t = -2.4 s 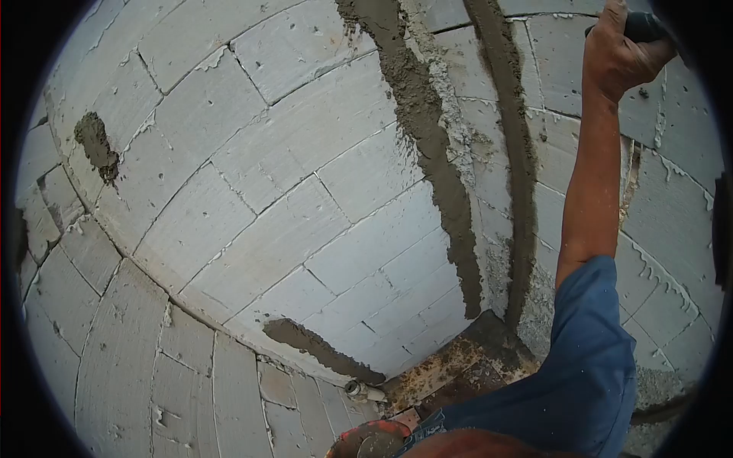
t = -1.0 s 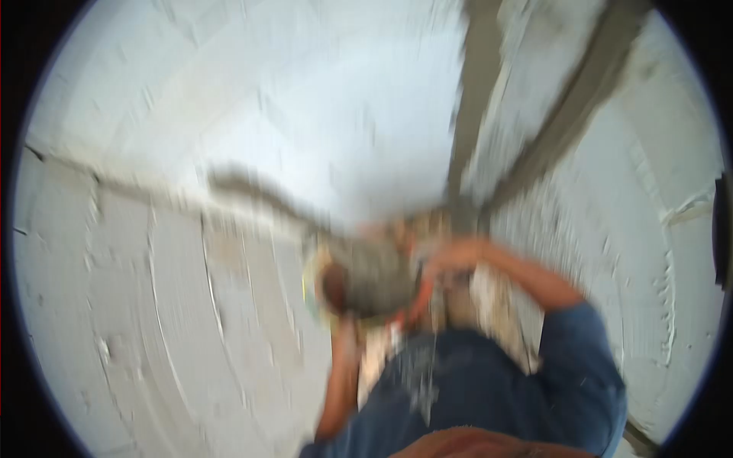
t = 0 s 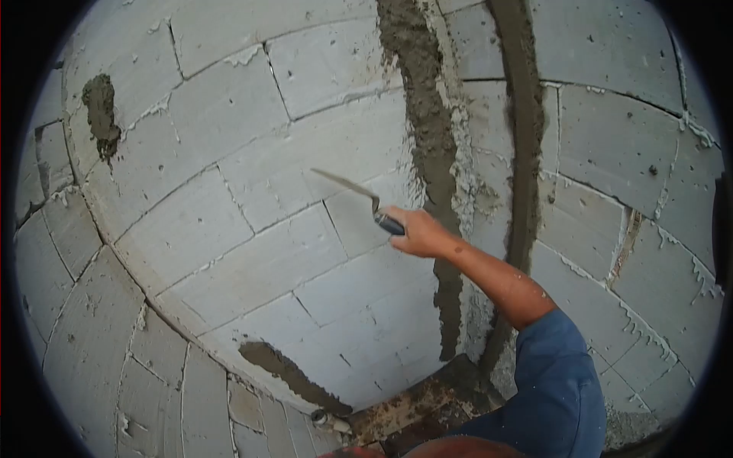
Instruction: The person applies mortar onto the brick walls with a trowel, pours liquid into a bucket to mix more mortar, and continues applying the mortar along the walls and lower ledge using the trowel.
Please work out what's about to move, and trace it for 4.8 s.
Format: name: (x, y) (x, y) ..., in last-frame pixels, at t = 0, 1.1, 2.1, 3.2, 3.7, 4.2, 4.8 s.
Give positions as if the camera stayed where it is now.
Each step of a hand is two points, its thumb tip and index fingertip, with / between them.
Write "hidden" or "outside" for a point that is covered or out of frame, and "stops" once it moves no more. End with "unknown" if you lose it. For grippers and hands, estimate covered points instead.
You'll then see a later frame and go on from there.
steel trowel with dark handle: (362, 196) (407, 426) (387, 207) (409, 389) (537, 344) (388, 290) (383, 402)
orange mortar bucket with yellow handle: (353, 453) (400, 421) (343, 405) (399, 384) (365, 410) (348, 411) (392, 388)
left hand: (359, 457)/(356, 453) (373, 437)/(366, 420) (320, 419)/(318, 410) (368, 394)/(369, 386) (339, 420)/(337, 412) (326, 423)/(318, 409) (366, 398)/(367, 392)
right hand: (394, 241)/(380, 211) (437, 441)/(428, 433) (376, 224)/(391, 207) (414, 407)/(413, 406) (501, 355)/(517, 349) (373, 258)/(388, 252) (396, 416)/(398, 413)

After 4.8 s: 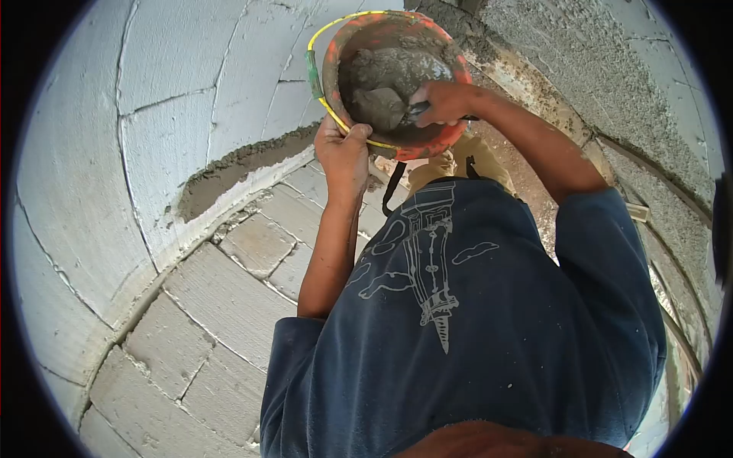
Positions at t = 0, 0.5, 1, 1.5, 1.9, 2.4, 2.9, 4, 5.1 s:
steel trowel with dark handle: (389, 110) (490, 14) outside (399, 52) (406, 102) (547, 19) outside (413, 70) outside
orange mortar bucket with yellow handle: (395, 86) (394, 92) (360, 151) (375, 110) (407, 74) (397, 109) (382, 141) (407, 68) (398, 109)
left hand: (366, 127)/(360, 119) (364, 135)/(355, 121) (347, 195)/(336, 185) (357, 151)/(337, 128) (374, 117)/(369, 100) (372, 152)/(360, 138) (366, 182)/(353, 168) (377, 104)/(368, 91) (383, 140)/(371, 130)
right hand: (426, 124)/(421, 115) (498, 60)/(484, 41) outside (448, 71)/(439, 50) (449, 122)/(448, 117) (537, 51)/(531, 38) outside (456, 91)/(442, 79) (408, 26)/(403, 9)

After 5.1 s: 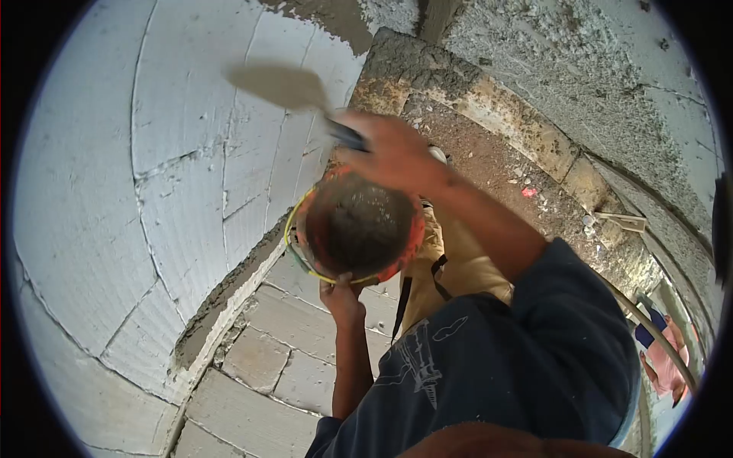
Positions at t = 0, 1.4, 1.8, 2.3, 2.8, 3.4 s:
steel trowel with dark handle: (298, 97) (538, 117) (298, 60) (364, 205) (361, 370) (392, 422)
orange mortar bucket with yellow handle: (360, 227) (356, 209) (356, 226) (353, 250) (374, 416) (415, 444)
left hand: (349, 273)/(335, 258) (348, 248)/(336, 239) (356, 267)/(344, 260) (366, 300)/(352, 290) (402, 425)/(381, 424) (442, 448)/(433, 450)
right hand: (343, 156)/(333, 121) (507, 127)/(514, 125) (294, 92)/(299, 68) (401, 217)/(387, 203) (385, 361)/(372, 358) (413, 412)/(402, 410)

